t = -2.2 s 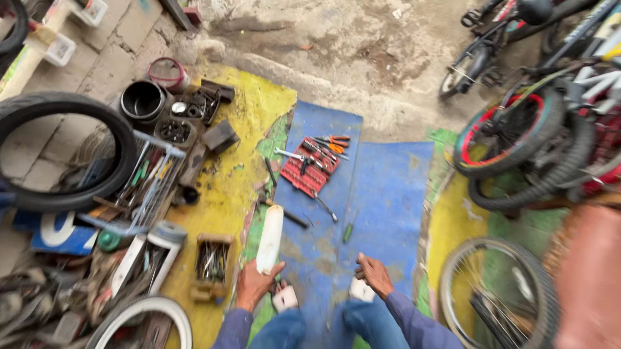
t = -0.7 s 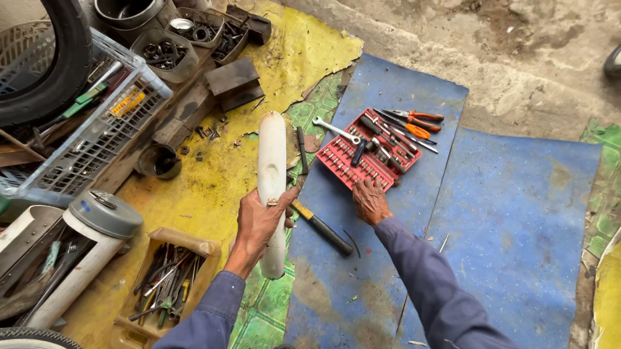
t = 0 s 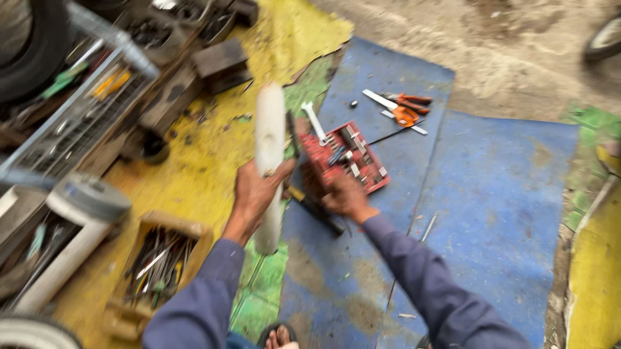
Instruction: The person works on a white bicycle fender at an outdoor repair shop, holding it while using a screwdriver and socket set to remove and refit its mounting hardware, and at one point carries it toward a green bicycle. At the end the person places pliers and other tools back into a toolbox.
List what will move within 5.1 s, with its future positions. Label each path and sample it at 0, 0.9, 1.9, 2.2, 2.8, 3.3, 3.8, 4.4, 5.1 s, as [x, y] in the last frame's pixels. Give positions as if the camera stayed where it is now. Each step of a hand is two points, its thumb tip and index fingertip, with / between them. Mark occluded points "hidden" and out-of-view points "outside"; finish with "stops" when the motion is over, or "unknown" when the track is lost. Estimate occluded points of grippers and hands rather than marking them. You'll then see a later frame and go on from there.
white bicycle fender: [270, 165] [257, 182] [266, 213] stops
double-ended ring wrench: hidden [363, 165] [314, 238] [287, 246] [226, 265] [175, 280] [162, 287] hidden hidden
green-handled screwdriver: [426, 233] [426, 233] [426, 233] [426, 233] [426, 233] hidden hidden [416, 247] [280, 139]
blue-handled screwdriver: [336, 155] [334, 142] stops
left hand: [294, 163]/[287, 169] [279, 183]/[259, 185] [260, 193]/[252, 190] [311, 177]/[310, 176] [316, 183]/[314, 181] [298, 185]/[295, 184] [289, 190]/[286, 188] [299, 204]/[301, 198] [294, 144]/[303, 157]
right hand: [327, 192]/[331, 187] [363, 186]/[366, 180] [321, 246]/[324, 247] [294, 256]/[297, 261] [225, 276]/[230, 279] [168, 291]/[177, 296] [175, 279]/[176, 279] [406, 231]/[431, 240] [288, 171]/[293, 164]

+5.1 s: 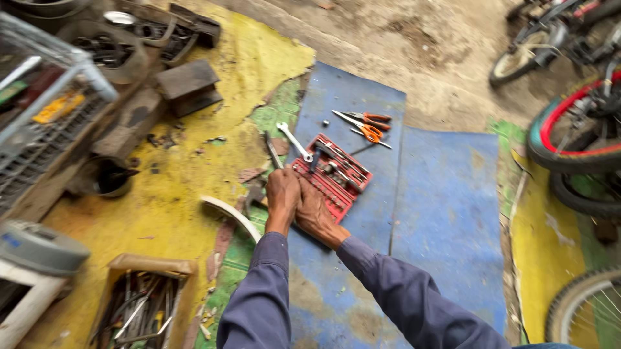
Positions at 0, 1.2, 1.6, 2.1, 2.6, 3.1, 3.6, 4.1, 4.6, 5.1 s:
green-handled screwdriver: [276, 160] [230, 190] [234, 182] [224, 215] [155, 294] [171, 291] [189, 288] [211, 284] stops
small dark metal socket: [325, 123] [325, 123] [325, 123] [321, 117] [315, 109] [308, 129] [300, 151] [305, 118] stops
left hand: [288, 165]/[294, 177] [229, 184]/[238, 198] [229, 192]/[221, 202] [214, 231]/[201, 243] [155, 306]/[134, 304] [149, 309]/[153, 311] [176, 279]/[164, 276] [305, 121]/[305, 126] [301, 120]/[307, 120] [301, 119]/[304, 121]
right hand: [290, 192]/[292, 184] [280, 189]/[281, 186] [348, 132]/[346, 121] [319, 122]/[315, 115] [325, 110]/[310, 105] [323, 133]/[309, 132] [311, 152]/[297, 149] [317, 129]/[302, 121] [317, 128]/[307, 114] [316, 124]/[306, 114]

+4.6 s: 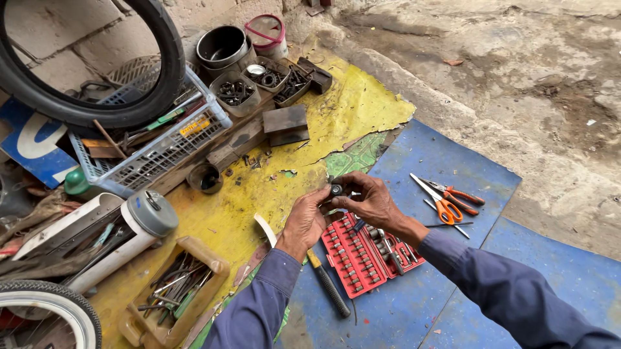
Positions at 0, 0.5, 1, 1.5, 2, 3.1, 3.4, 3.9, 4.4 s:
small dark metal socket: [336, 190] [332, 188] [337, 190] [335, 189] [333, 191] [335, 195] [336, 198] [338, 203] hidden
left hand: [326, 188]/[335, 188] [323, 187]/[327, 189] [328, 191]/[330, 187] [327, 193]/[325, 184] [324, 195]/[325, 187] [327, 198]/[329, 190] [330, 202]/[333, 193] [328, 202]/[334, 198] [329, 204]/[334, 203]
right hand: [336, 200]/[334, 183] [335, 196]/[332, 184] [339, 193]/[342, 184] [334, 197]/[340, 175] [334, 199]/[341, 179] [336, 196]/[337, 188] [339, 199]/[339, 192] [342, 200]/[340, 198] [341, 209]/[342, 206]

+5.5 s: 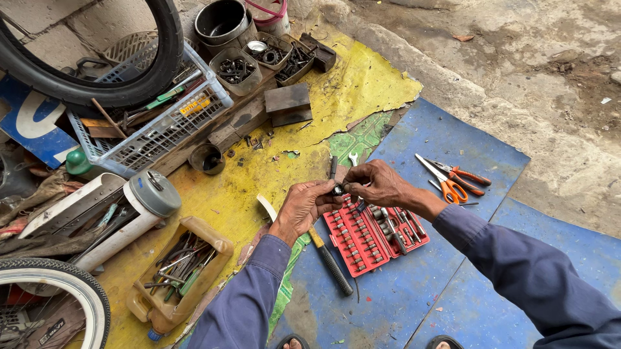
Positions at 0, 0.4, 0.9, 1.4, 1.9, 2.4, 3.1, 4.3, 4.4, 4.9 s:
small dark metal socket: [338, 190] [337, 193] [344, 191] hidden hidden hidden hidden [433, 277] stops
ratchet handle: [395, 234] [395, 234] [395, 234] [395, 234] [395, 234] [391, 220] [423, 193] [407, 211] [401, 214] [384, 214]
left hand: [329, 182]/[336, 186] [329, 185]/[335, 190] [337, 187]/[342, 187] [356, 189]/[355, 180] [357, 188]/[357, 179] [334, 176]/[336, 172] [358, 236]/[355, 233] [396, 214]/[397, 199] [391, 215]/[392, 202] [373, 222]/[370, 212]
right hand: [347, 188]/[348, 190] [347, 191]/[347, 194] [354, 188]/[353, 187] [360, 175]/[365, 187] [361, 172]/[366, 191] [389, 230]/[398, 220] [421, 194]/[422, 199] [401, 204]/[413, 219] [396, 207]/[408, 222] [381, 207]/[393, 223]

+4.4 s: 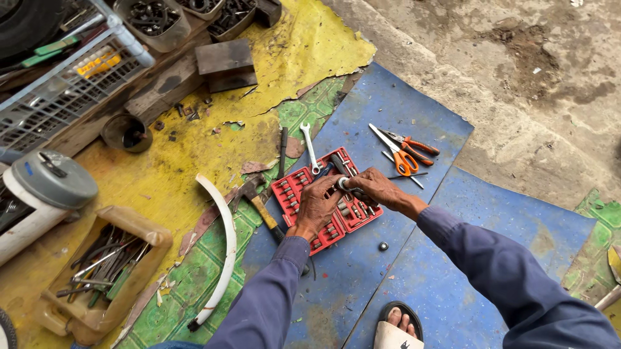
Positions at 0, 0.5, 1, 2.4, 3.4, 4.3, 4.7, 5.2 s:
ratchet handle: [353, 188] [335, 190] [340, 182] [355, 209] [350, 210] [337, 202] stops
blue-handled screwdriver: [323, 172] [323, 172] [323, 172] [323, 172] [323, 172] [324, 177] [314, 176] [320, 187]
left hand: [344, 190]/[344, 176] [325, 197]/[322, 187] [324, 198]/[319, 187] [341, 232]/[340, 222] [321, 247]/[322, 253] [323, 195]/[318, 180] [318, 193]/[313, 186] [323, 200]/[320, 194]
right hand: [348, 181]/[360, 196] [332, 182]/[346, 197] [325, 196]/[340, 195] [357, 216]/[355, 211] [357, 205]/[360, 205] [341, 185]/[345, 173] [341, 185]/[338, 175] [330, 176]/[330, 174]

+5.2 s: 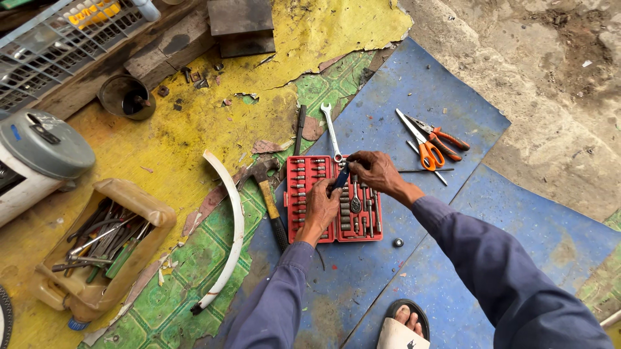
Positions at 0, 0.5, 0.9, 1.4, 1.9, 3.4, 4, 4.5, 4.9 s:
red socket set case: [334, 199] [334, 199] [333, 198] [333, 198] [333, 199] [356, 195] stops
blue-handled screwdriver: [342, 177] [375, 174] [416, 210] [426, 213] hidden [398, 179] stops
left hand: [339, 188]/[336, 181] [310, 188]/[308, 185] [300, 197]/[290, 191] [294, 199]/[281, 193] [288, 196]/[282, 195] [382, 193]/[374, 189] [360, 210]/[347, 175] [363, 210]/[342, 175] [363, 200]/[318, 170]
right hand: [350, 164]/[349, 160] [382, 159]/[384, 153] [423, 195]/[421, 195] [435, 188]/[433, 180] [391, 169]/[395, 162] [395, 190]/[387, 188] [367, 196]/[376, 202] [365, 197]/[377, 198] [364, 190]/[368, 186]

